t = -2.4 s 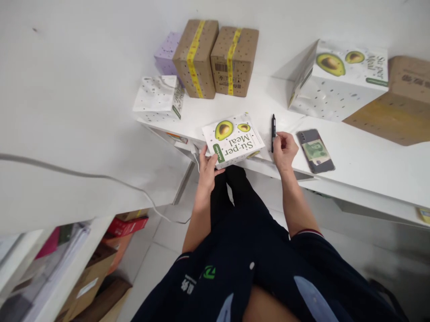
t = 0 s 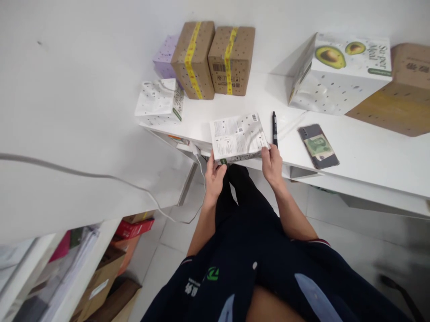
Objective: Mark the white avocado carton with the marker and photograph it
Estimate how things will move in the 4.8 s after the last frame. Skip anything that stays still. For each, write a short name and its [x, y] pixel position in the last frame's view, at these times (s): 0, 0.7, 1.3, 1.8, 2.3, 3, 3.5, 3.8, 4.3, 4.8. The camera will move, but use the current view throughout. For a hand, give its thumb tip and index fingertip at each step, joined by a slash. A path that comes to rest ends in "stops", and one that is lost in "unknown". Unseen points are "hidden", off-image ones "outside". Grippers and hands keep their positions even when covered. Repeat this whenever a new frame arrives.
black marker: [275, 130] [275, 130] [279, 129] [299, 108] [261, 111] [277, 106] [272, 112] [263, 113] [260, 113] [264, 112]
left hand: [224, 165]/[217, 151] [221, 151]/[214, 149] [224, 152]/[217, 149] [228, 155]/[220, 151] [228, 154]/[220, 149] [236, 151]/[213, 145] [229, 154]/[217, 146] stops
right hand: [264, 148]/[261, 149] [278, 136]/[276, 136] [280, 129]/[275, 125] [291, 104]/[303, 99] [252, 109]/[259, 105] [273, 95]/[266, 96] [254, 107]/[259, 111] [246, 113]/[248, 115] stops

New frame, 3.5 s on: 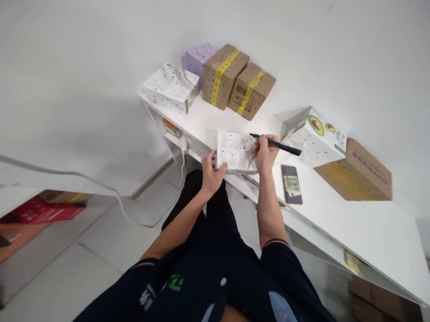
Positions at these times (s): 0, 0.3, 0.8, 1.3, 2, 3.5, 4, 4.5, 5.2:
white avocado Super Meal carton: [236, 152] [235, 152] [235, 152] [235, 152] [240, 152] [240, 148] [224, 150] [228, 150] [233, 150]
black marker: [275, 144] [268, 142] [264, 141] [267, 141] [268, 152] stops
smartphone with banknote in its case: [292, 184] [292, 184] [292, 184] [292, 184] [292, 184] [240, 186] [247, 143] [245, 146] [242, 159]
right hand: [262, 134]/[264, 139] [253, 135]/[254, 138] [250, 136]/[250, 138] [252, 136]/[252, 138] [269, 159]/[266, 147] [256, 180]/[232, 176] [260, 141]/[240, 134] [260, 142]/[238, 136] [256, 156]/[238, 150]

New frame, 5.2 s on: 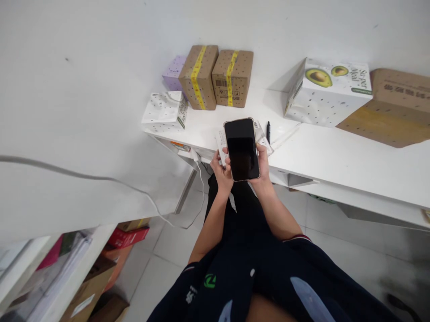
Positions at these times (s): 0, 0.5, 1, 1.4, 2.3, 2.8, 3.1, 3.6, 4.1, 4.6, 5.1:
white avocado Super Meal carton: [232, 143] [232, 142] [230, 143] [242, 144] [248, 141] [355, 64] stops
white avocado Super Meal carton: [165, 111] [165, 111] [165, 111] [165, 111] [165, 111] [165, 111] [165, 111] [170, 116] [189, 144] [240, 134] [236, 131]
black marker: [268, 134] [268, 134] [268, 134] [268, 134] [268, 134] [268, 134] [268, 134] [268, 134] [246, 127] [272, 122] [266, 118]
smartphone with banknote in its case: [242, 149] [241, 149] [247, 149] [289, 151] [302, 156] stops
left hand: [227, 166]/[218, 149] [228, 165]/[218, 150] [228, 155]/[218, 149] [228, 155]/[218, 145] [233, 151]/[225, 137] [194, 133]/[184, 128] [182, 124]/[156, 111] [186, 130]/[171, 118] [206, 163]/[189, 150] [228, 153]/[216, 131] [226, 156]/[212, 138]
right hand: [254, 141]/[233, 143] [253, 142]/[232, 144] [257, 142]/[236, 144] [301, 145]/[282, 144] [278, 144]/[272, 139] [392, 78]/[375, 82] [349, 107]/[345, 108] [224, 141]/[224, 130] [242, 143]/[243, 136] [273, 132]/[276, 125] [268, 131]/[269, 123]

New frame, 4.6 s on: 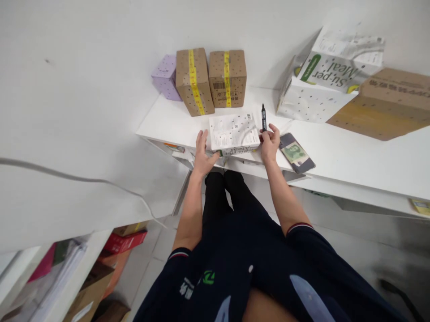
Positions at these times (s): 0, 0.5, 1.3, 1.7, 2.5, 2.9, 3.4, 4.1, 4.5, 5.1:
white avocado Super Meal carton: [234, 133] [229, 131] [230, 134] [232, 133] [227, 135] [227, 136] [210, 120] [216, 121] stops
black marker: [264, 121] [257, 117] [261, 120] [260, 113] [257, 122] [257, 122] [258, 122] [262, 127] [262, 130] [264, 135]
left hand: [222, 153]/[209, 131] [220, 156]/[206, 138] [216, 151]/[204, 137] [222, 152]/[204, 133] [213, 148]/[208, 139] [214, 148]/[206, 142] [210, 140]/[180, 126] [223, 144]/[202, 126] [224, 146]/[201, 124] [223, 153]/[198, 138]
right hand: [266, 130]/[268, 123] [260, 129]/[262, 122] [263, 133]/[263, 126] [260, 135]/[262, 128] [258, 135]/[261, 130] [258, 135]/[261, 130] [258, 135]/[262, 130] [263, 136]/[260, 133] [263, 140]/[261, 132] [259, 136]/[265, 135]

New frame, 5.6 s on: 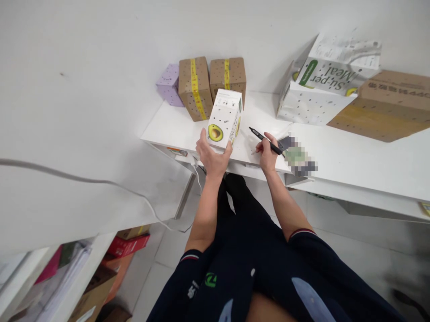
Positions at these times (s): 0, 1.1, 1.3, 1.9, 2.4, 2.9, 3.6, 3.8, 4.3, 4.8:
black marker: [266, 141] [286, 133] [279, 113] [243, 96] [235, 99] [239, 98] [267, 126] [259, 141] [254, 140] [254, 140]
left hand: [229, 143]/[205, 127] [244, 143]/[233, 131] [244, 140]/[236, 131] [243, 140]/[238, 129] [243, 140]/[238, 129] [243, 140]/[238, 129] [241, 139]/[235, 129] stops
right hand: [264, 137]/[265, 135] [276, 123]/[278, 125] [270, 105]/[262, 109] [237, 96]/[237, 104] [232, 99]/[236, 107] [232, 100]/[236, 108] [267, 119]/[263, 110] [264, 137]/[258, 129] [288, 155]/[300, 143] [287, 161]/[299, 149]

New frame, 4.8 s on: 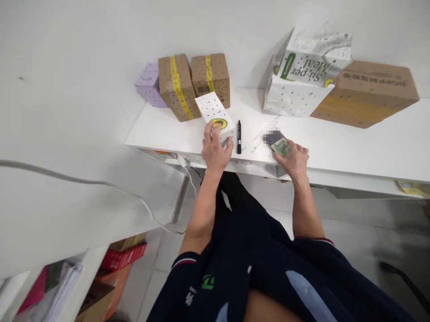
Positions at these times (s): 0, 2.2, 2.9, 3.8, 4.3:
white avocado Super Meal carton: [214, 115] hidden hidden [216, 118] [261, 67]
smartphone with banknote in its case: [280, 147] [214, 134] [251, 126] [273, 143] [273, 143]
right hand: [276, 154]/[287, 142] [230, 124]/[204, 129] [268, 120]/[242, 122] [216, 146]/[224, 118] [252, 97]/[270, 70]

